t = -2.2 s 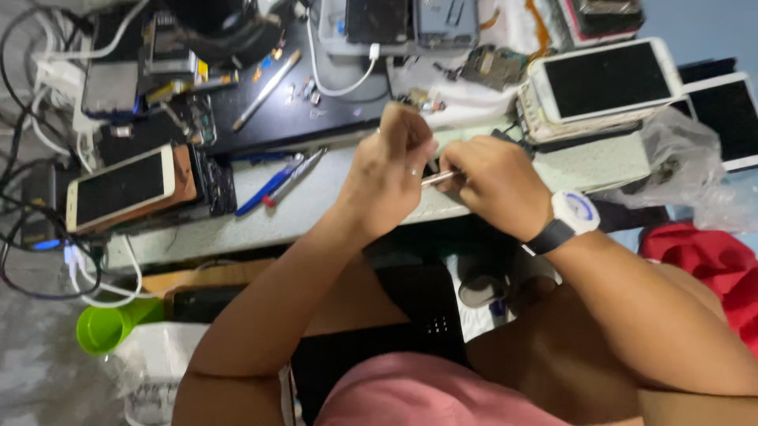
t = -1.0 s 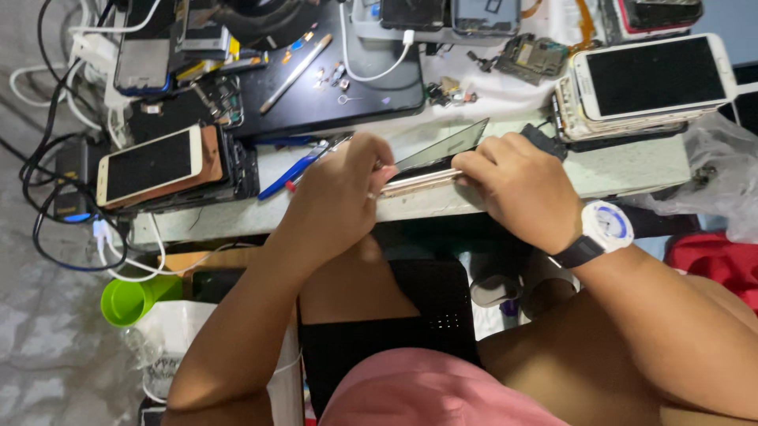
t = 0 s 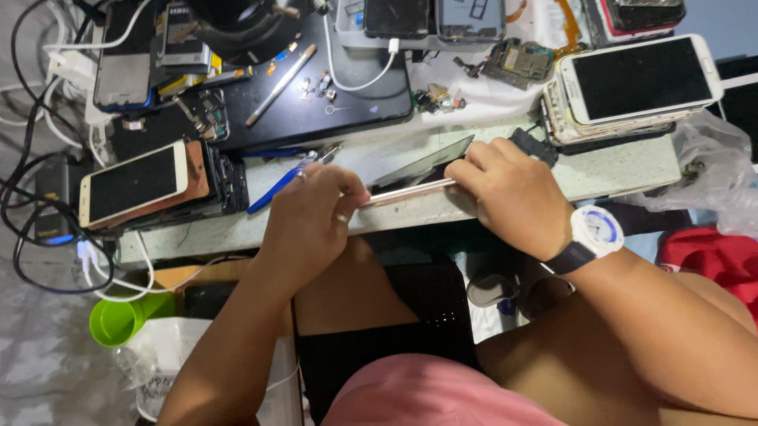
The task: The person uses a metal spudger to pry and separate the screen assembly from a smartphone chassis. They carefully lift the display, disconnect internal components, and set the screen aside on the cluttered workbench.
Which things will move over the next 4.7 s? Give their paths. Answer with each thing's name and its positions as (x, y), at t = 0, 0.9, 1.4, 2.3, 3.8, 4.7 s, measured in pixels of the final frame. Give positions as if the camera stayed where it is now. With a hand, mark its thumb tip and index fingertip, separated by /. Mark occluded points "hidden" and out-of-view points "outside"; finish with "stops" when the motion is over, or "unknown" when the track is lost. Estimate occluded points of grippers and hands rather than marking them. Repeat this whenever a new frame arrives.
gold smartphone chassis: (415, 191) (412, 192) (413, 193) (421, 190) (433, 188) (450, 193)
black phone screen assembly: (423, 164) (423, 164) (423, 164) (423, 164) (423, 164) (449, 170)
thin metal spudger: (348, 187) (351, 187) (351, 187) (321, 164) (350, 209) (436, 198)
left hand: (358, 194)/(359, 190) (358, 191)/(346, 185) (357, 187)/(347, 183) (299, 132)/(325, 108) (400, 227)/(369, 230) (452, 209)/(436, 182)
right hand: (456, 191)/(455, 175) (452, 193)/(454, 178) (455, 194)/(454, 177) (480, 191)/(463, 178) (490, 197)/(469, 174) (484, 201)/(470, 183)

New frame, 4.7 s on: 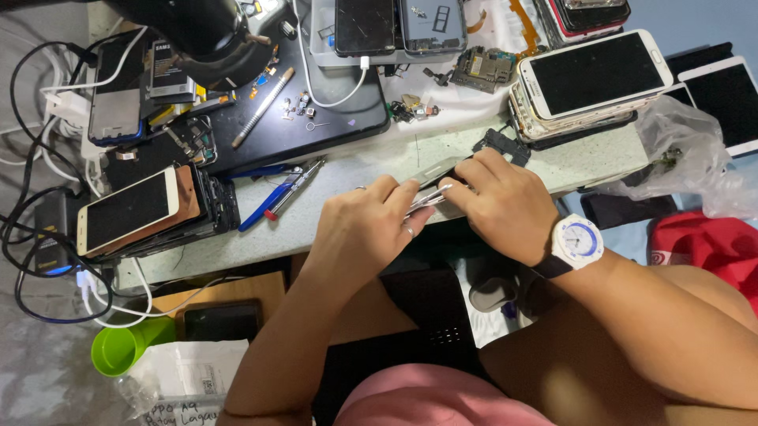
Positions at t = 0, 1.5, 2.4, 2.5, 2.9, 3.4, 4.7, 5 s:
gold smartphone chassis: (431, 198) (448, 176) (463, 182) (464, 180) (463, 182) (459, 179) (456, 175) (454, 172)
black phone screen assembly: (429, 176) (437, 157) (437, 159) (441, 156) (446, 160) stops
thin metal spudger: (417, 204) (440, 187) (422, 199) (421, 200) (415, 189) (413, 191) (434, 199) (457, 185)
left hand: (434, 213)/(416, 187) (435, 197)/(427, 190) (467, 216)/(452, 187) (458, 205)/(439, 167) (443, 208)/(417, 151) (438, 212)/(420, 140) (457, 209)/(441, 163) (480, 200)/(443, 178)
right hand: (466, 203)/(449, 187) (479, 198)/(461, 184) (499, 183)/(499, 125) (501, 181)/(501, 126) (497, 176)/(502, 128) (499, 180)/(502, 127) (498, 180)/(500, 126) (496, 178)/(493, 129)

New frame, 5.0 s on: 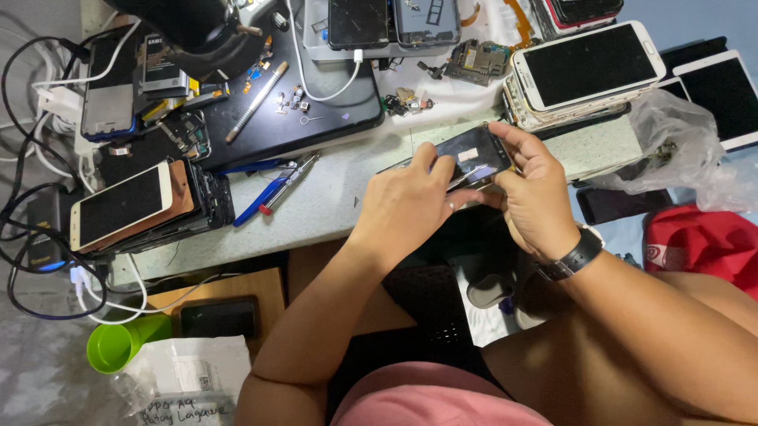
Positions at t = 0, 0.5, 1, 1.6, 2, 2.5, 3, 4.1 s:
gold smartphone chassis: (452, 169) (440, 173) (433, 178) (424, 174) (427, 186) (428, 188) (424, 186) (421, 182)
black phone screen assembly: (450, 161) (433, 166) (423, 174) (409, 169) hidden hidden hidden (413, 179)
thin metal spudger: (455, 182) (484, 173) (491, 168) (484, 168) (478, 154) (476, 146) (468, 162) (362, 193)
left hand: (478, 197)/(441, 175) (464, 180)/(459, 170) (468, 174)/(463, 169) (463, 169)/(457, 163) (442, 164)/(442, 158) (449, 163)/(463, 146) (442, 167)/(438, 163) (384, 229)/(381, 172)
right hand: (494, 176)/(491, 126) (485, 172)/(482, 135) (476, 164)/(476, 142) (471, 166)/(474, 134) (469, 172)/(473, 126) (463, 174)/(464, 143) (461, 172)/(466, 133) (462, 179)/(467, 138)

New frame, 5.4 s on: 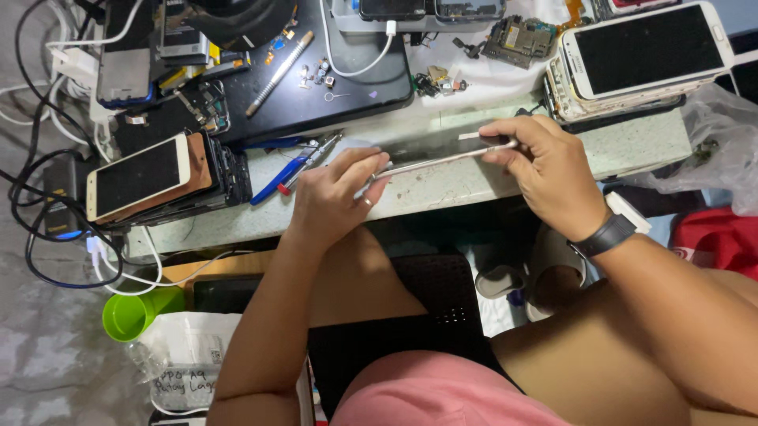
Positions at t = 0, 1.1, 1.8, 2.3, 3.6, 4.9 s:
gold smartphone chassis: (448, 157) (433, 136) (439, 138) (445, 142) (437, 142) (444, 146)
thin metal spudger: (370, 181) (345, 131) (373, 145) (381, 146) (373, 143) (375, 149)
left hand: (385, 178)/(380, 161) (379, 142)/(376, 115) (403, 182)/(383, 108) (407, 185)/(389, 116) (406, 188)/(384, 113) (413, 192)/(384, 112)
right hand: (489, 156)/(485, 130) (489, 150)/(484, 89) (487, 147)/(482, 110) (488, 136)/(487, 121) (497, 135)/(487, 117) (470, 133)/(504, 94)

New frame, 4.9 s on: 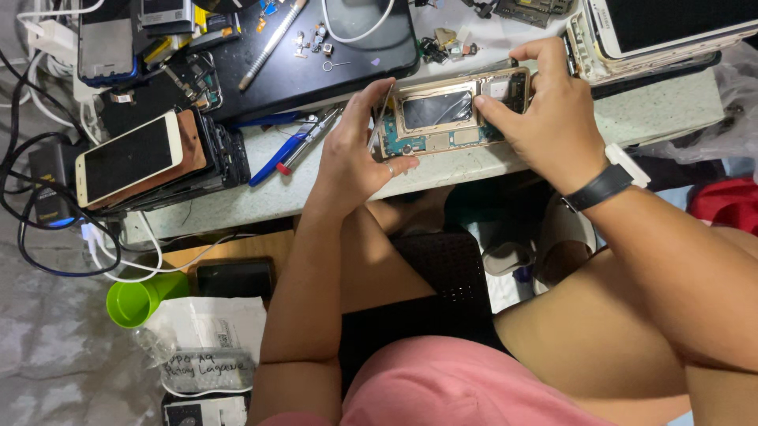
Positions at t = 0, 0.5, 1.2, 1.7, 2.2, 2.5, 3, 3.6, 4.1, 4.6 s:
gold smartphone chassis: (455, 115) (455, 115) (453, 128) (451, 128) (450, 132) (450, 132) (445, 128) (447, 131) stops
thin metal spudger: (379, 121) (382, 119) (383, 122) (380, 125) (371, 136) (378, 127) (392, 109) (381, 152) (380, 157) hidden
left hand: (422, 166)/(388, 79) (420, 165)/(390, 81) (418, 176)/(396, 91) (420, 180)/(396, 91) (386, 134)/(372, 135) (394, 130)/(380, 118) (384, 118)/(393, 103) (416, 180)/(390, 107) (412, 181)/(387, 109) (410, 164)/(386, 98)
right hand: (482, 100)/(521, 54) (483, 110)/(520, 54) (499, 167)/(503, 81) (500, 160)/(492, 86) (516, 119)/(501, 82) (546, 70)/(543, 60) (500, 156)/(480, 87) (502, 165)/(474, 87) stops

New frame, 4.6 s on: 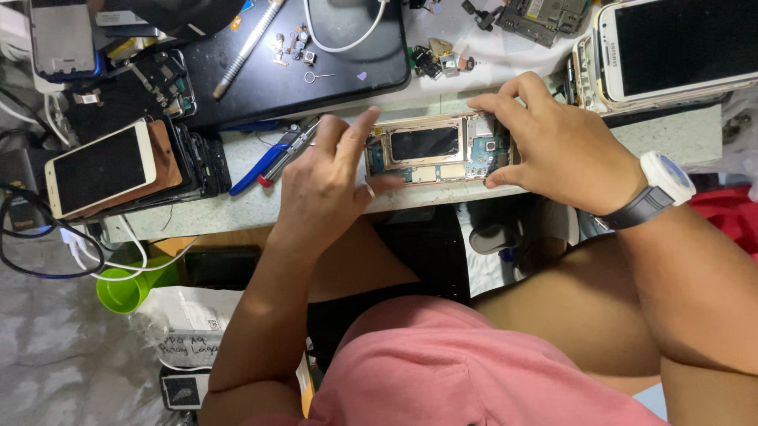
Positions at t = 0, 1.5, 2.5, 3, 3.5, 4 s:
thin metal spudger: hidden (451, 130) (362, 139) (331, 143) (319, 146) (319, 146)
small screwdriver with red cap: (290, 154) (290, 154) (290, 154) (290, 154) (295, 141) (304, 138)
left hand: (399, 182)/(374, 112) (430, 133)/(437, 124) (304, 95)/(283, 98) (309, 160)/(316, 156) (304, 155)/(292, 139) (299, 149)/(291, 137)
right hand: (494, 184)/(477, 103) (512, 129)/(515, 121) (499, 141)/(508, 137) (467, 183)/(458, 148) (469, 177)/(458, 142) (461, 162)/(456, 133)

